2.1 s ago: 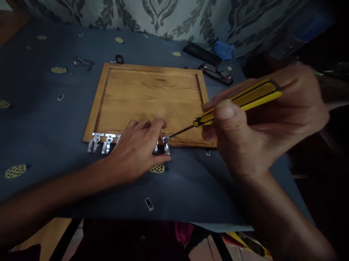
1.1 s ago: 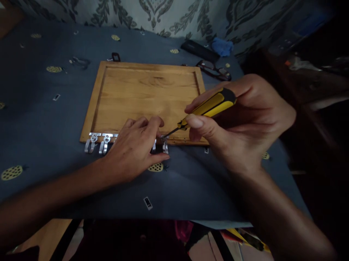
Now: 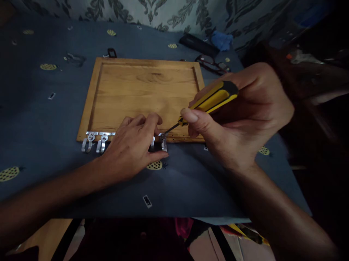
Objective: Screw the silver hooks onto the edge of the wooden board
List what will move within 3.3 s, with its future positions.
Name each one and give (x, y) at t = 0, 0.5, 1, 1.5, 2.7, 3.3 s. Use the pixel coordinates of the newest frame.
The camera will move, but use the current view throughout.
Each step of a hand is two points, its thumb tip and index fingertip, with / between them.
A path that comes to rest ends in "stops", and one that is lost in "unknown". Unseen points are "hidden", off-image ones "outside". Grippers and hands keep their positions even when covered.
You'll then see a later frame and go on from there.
yellow and black screwdriver: (206, 104) (209, 102) (201, 98) (234, 90) (201, 108) (214, 97)
right hand: (177, 114)/(200, 110) (182, 115)/(209, 103) (183, 117)/(185, 102) (194, 102)/(230, 106) (167, 122)/(189, 123) (178, 105)/(202, 113)

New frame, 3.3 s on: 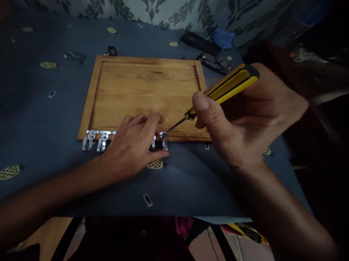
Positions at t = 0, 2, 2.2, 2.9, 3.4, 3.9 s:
yellow and black screwdriver: (217, 94) (203, 99) (201, 98) (206, 97) stops
right hand: (181, 103)/(205, 111) (177, 105)/(190, 116) (180, 103)/(191, 115) (179, 107)/(192, 112) stops

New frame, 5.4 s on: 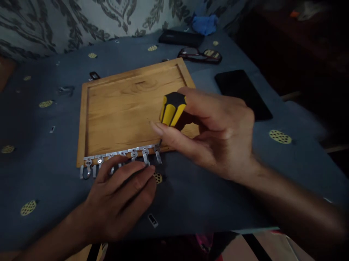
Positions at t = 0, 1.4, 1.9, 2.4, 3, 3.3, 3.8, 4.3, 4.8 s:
yellow and black screwdriver: (171, 113) hidden (164, 118) (168, 117) (168, 117) (171, 116) (169, 115) (172, 113) (172, 114)
left hand: (143, 184)/(155, 184) (59, 109)/(52, 102) (65, 112)/(59, 105) unknown

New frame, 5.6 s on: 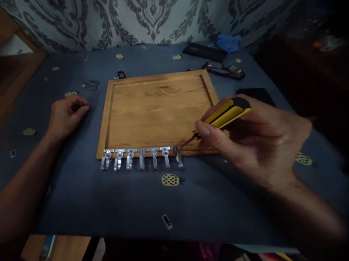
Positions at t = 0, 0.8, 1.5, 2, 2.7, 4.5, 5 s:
left hand: (89, 107)/(88, 107) (89, 106)/(88, 107) (90, 106)/(89, 106) (100, 110)/(99, 109) (164, 145)/(165, 147) unknown
right hand: (192, 124)/(205, 133) (192, 123)/(205, 131) (193, 123)/(207, 135) (192, 125)/(211, 135) (191, 128)/(212, 134) (213, 124)/(220, 134) (212, 126)/(217, 133)

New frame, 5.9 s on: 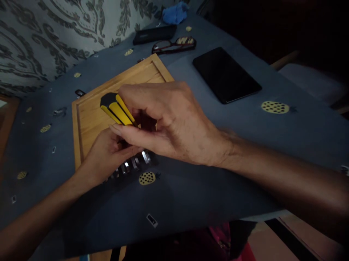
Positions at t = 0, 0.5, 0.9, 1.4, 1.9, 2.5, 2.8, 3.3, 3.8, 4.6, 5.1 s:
right hand: (111, 123)/(136, 131) (110, 122)/(137, 132) (111, 124)/(134, 130) (112, 126)/(141, 131) (114, 125)/(135, 127) (116, 124)/(135, 129) (114, 123)/(139, 127) (112, 126)/(133, 126) (109, 123)/(131, 127) (109, 125)/(136, 132) (112, 124)/(139, 131)

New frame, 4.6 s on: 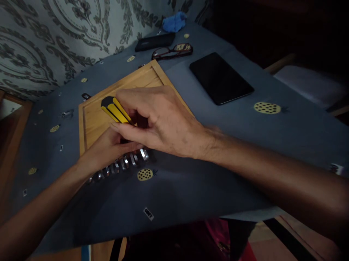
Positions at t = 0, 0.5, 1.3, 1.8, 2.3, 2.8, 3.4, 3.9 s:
left hand: (145, 138)/(149, 131) (136, 139)/(138, 139) (149, 161)/(154, 153) (141, 164)/(146, 160) (145, 173)/(151, 166) (145, 173)/(151, 171) (149, 181)/(155, 172) (152, 176)/(159, 173)

